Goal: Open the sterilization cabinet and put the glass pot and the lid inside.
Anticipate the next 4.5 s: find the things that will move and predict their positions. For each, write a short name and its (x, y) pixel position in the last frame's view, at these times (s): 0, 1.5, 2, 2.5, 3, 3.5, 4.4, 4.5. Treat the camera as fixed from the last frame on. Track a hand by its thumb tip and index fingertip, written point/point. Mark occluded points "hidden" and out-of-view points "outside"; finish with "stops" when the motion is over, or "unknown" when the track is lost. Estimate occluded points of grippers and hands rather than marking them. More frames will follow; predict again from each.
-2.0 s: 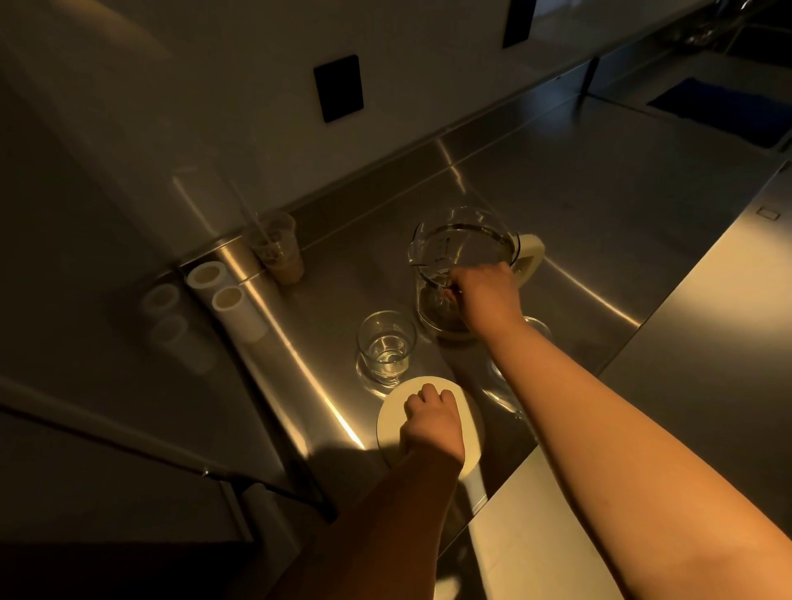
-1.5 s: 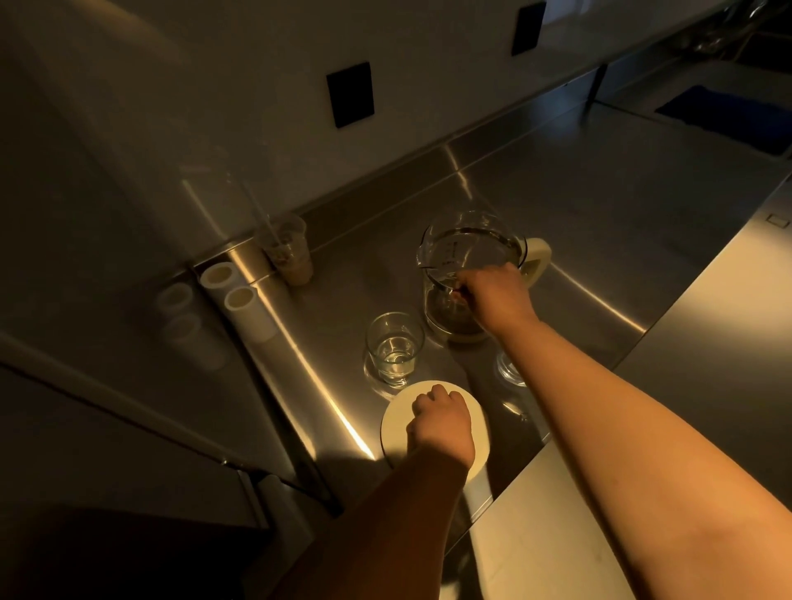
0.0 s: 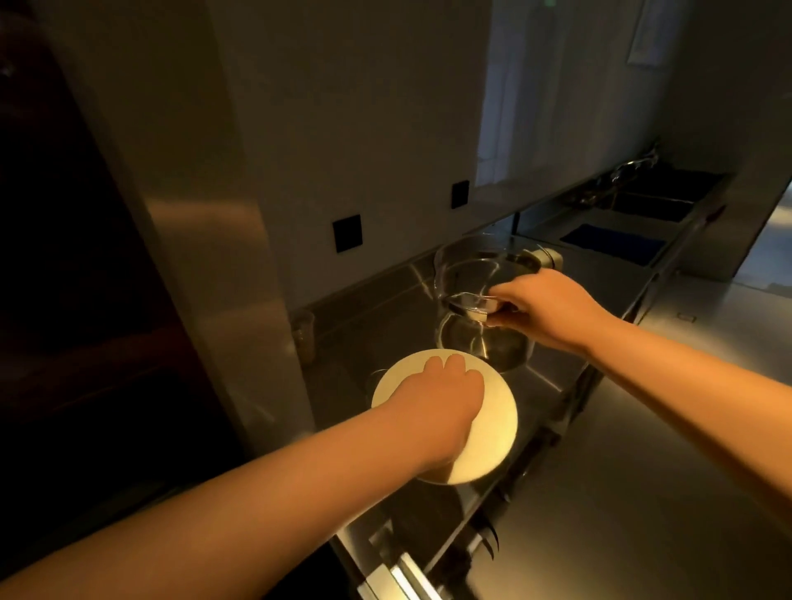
glass pot with cream handle: (486, 301) outside outside outside outside outside outside outside
round cream lid: (444, 416) outside outside outside outside outside outside outside
left hand: (443, 439)/(475, 379) outside outside outside outside outside outside outside
right hand: (488, 319)/(486, 313) outside outside outside outside outside outside outside

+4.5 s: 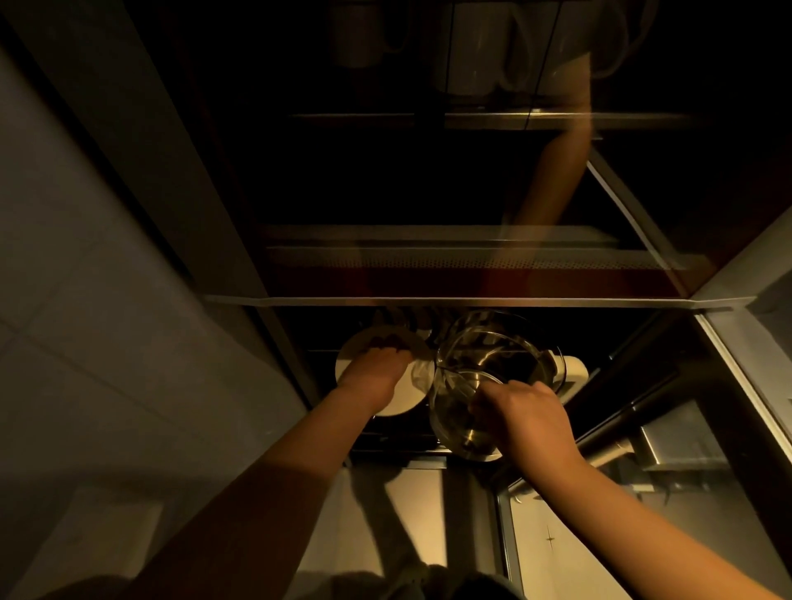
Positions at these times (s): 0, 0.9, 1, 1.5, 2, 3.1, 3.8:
round cream lid: (385, 370) (387, 354) (387, 355) (384, 349) (384, 341) (383, 331) (380, 322)
left hand: (385, 380)/(408, 350) (430, 373)/(412, 372) (424, 389)/(410, 367) (397, 382)/(407, 348) (381, 390)/(412, 352) (392, 403)/(402, 358) (409, 384)/(412, 341)
right hand: (484, 422)/(477, 409) (478, 415)/(477, 401) (480, 416)/(479, 400) (481, 404)/(482, 396) (478, 398)/(481, 393) (477, 407)/(480, 400) (479, 401)/(479, 392)

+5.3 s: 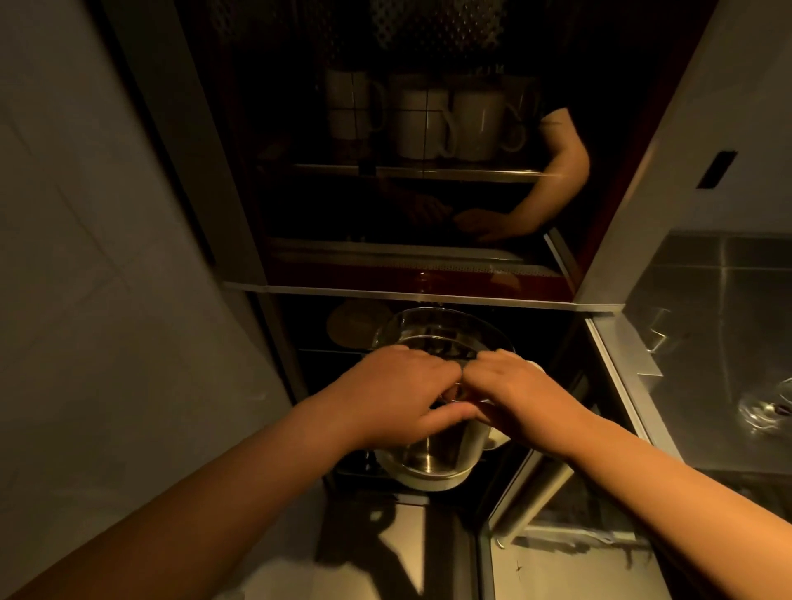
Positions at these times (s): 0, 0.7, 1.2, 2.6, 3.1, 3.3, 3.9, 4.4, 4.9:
glass pot with cream handle: (438, 398) (403, 406) (400, 404) (411, 422) (433, 400) (431, 397) (439, 402) (437, 416) (439, 427)
left hand: (476, 406)/(457, 394) (441, 325)/(418, 355) (419, 297)/(406, 325) (419, 316)/(416, 321) (438, 383)/(438, 385) (461, 432)/(448, 401) (430, 424)/(450, 379) (433, 395)/(453, 355) (426, 388)/(453, 349)
right hand: (448, 406)/(452, 397) (476, 403)/(472, 366) (483, 449)/(475, 435) (490, 463)/(478, 457) (471, 444)/(468, 410) (462, 438)/(466, 402) (464, 413)/(463, 379) (461, 426)/(427, 391) (472, 455)/(442, 365)

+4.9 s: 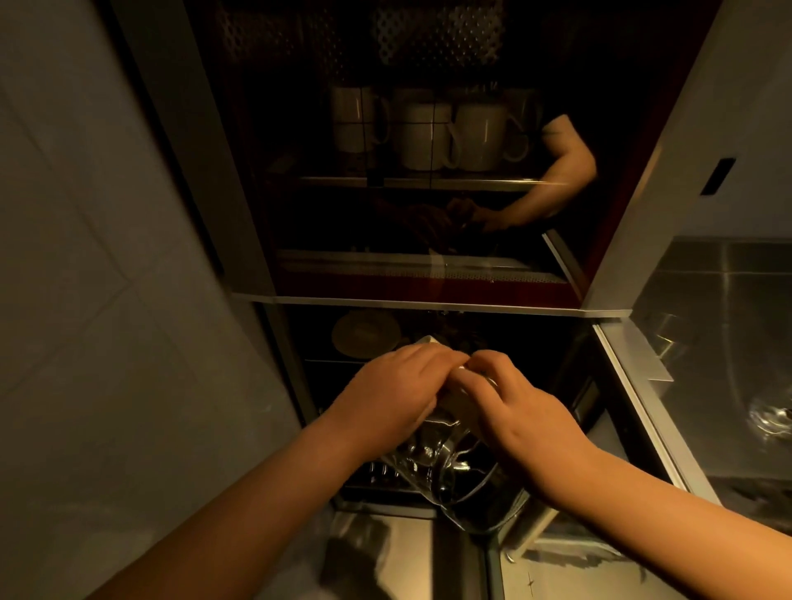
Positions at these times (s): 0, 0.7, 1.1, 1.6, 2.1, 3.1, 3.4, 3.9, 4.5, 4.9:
glass pot with cream handle: (450, 435) (450, 441) (442, 406) (441, 374) (462, 363) (464, 356) (461, 352) (448, 344) (449, 343) (454, 341)
left hand: (437, 396)/(463, 356) (455, 387)/(468, 344) (475, 379)/(491, 352) (486, 380)/(512, 358) (498, 378)/(524, 358) (474, 372)/(508, 350) (465, 373)/(503, 344) (453, 401)/(463, 348) (461, 395)/(463, 335) (463, 387)/(473, 331)
right hand: (484, 464)/(453, 373) (481, 451)/(454, 388) (475, 418)/(474, 374) (482, 408)/(490, 389) (490, 396)/(501, 383) (476, 408)/(494, 366) (474, 397)/(495, 360) (458, 380)/(483, 342) (453, 386)/(484, 340) (472, 393)/(489, 341)

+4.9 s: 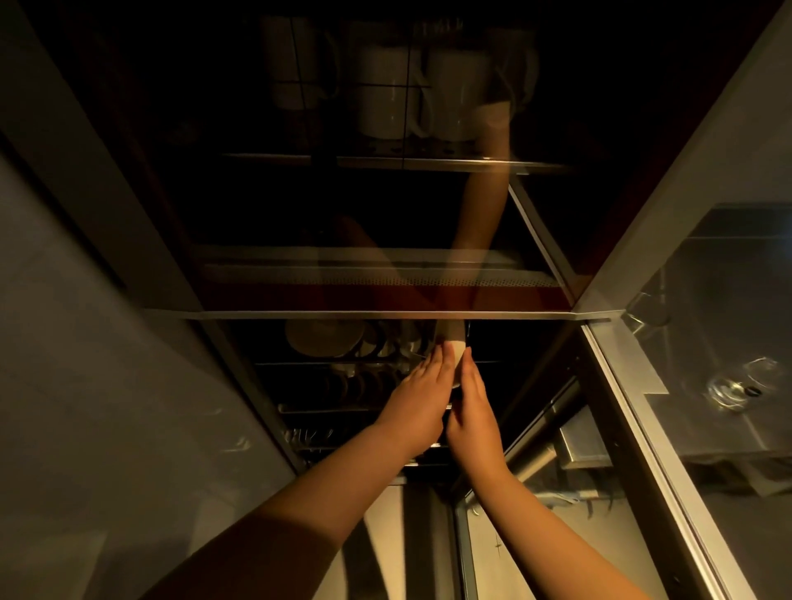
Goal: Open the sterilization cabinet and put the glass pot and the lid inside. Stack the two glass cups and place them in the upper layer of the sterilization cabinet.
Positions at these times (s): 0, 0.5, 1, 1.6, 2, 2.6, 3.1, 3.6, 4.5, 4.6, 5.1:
glass pot with cream handle: (428, 346) (431, 343) (436, 341) (444, 339) (446, 338) (427, 338) (428, 338) (428, 338) hidden hidden hidden
left hand: (440, 397)/(449, 334) (440, 419)/(461, 353) (433, 415)/(463, 357) (443, 406)/(474, 352) (448, 400)/(475, 353) (440, 396)/(462, 360) (517, 388)/(542, 334) (678, 392)/(690, 343) (664, 321)/(670, 283) (663, 323)/(671, 288) (657, 330)/(669, 296)
right hand: (449, 401)/(468, 346) (458, 407)/(468, 352) (465, 415)/(471, 355) (475, 399)/(478, 350) (478, 394)/(478, 355) (454, 378)/(447, 362) (527, 386)/(537, 327) (684, 411)/(704, 361) (758, 387)/(770, 363) (753, 389)/(767, 365) (737, 387)/(744, 371)

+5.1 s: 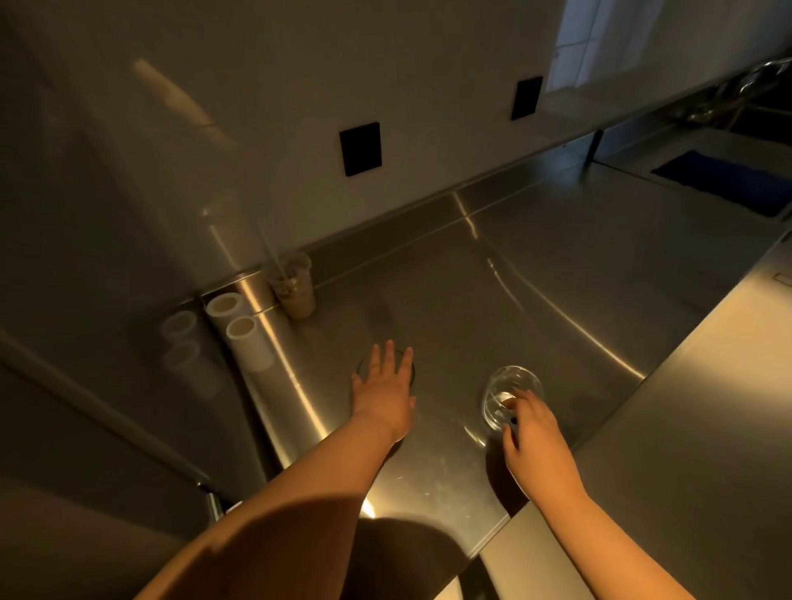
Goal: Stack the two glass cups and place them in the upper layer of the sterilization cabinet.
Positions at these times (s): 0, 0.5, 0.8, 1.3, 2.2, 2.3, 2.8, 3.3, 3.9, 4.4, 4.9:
clear glass cup: (387, 374) (390, 383) (395, 384) (461, 354) (483, 390) (480, 393) (475, 402) (474, 399) (473, 397) (498, 356) (508, 310)
clear glass cup: (511, 397) (475, 420) (471, 420) (468, 419) (471, 431) (469, 433) (466, 436) hidden hidden (487, 391) (480, 374)
left hand: (411, 391)/(408, 342) (414, 403)/(408, 348) (413, 413)/(414, 356) (467, 384)/(487, 314) (497, 421)/(497, 329) (494, 425)/(495, 334) (486, 430)/(486, 346) (487, 428)/(487, 355) (498, 415)/(484, 347) (417, 317)/(461, 331) (424, 337)/(480, 335)
right hand: (504, 425)/(505, 397) (472, 439)/(485, 394) (461, 439)/(488, 388) (452, 434)/(491, 371) (465, 430)/(514, 364) (462, 433)/(510, 367) (452, 441)/(500, 374) (435, 437)/(489, 374) (428, 435)/(474, 383) (459, 404)/(506, 340) (454, 407)/(495, 294)

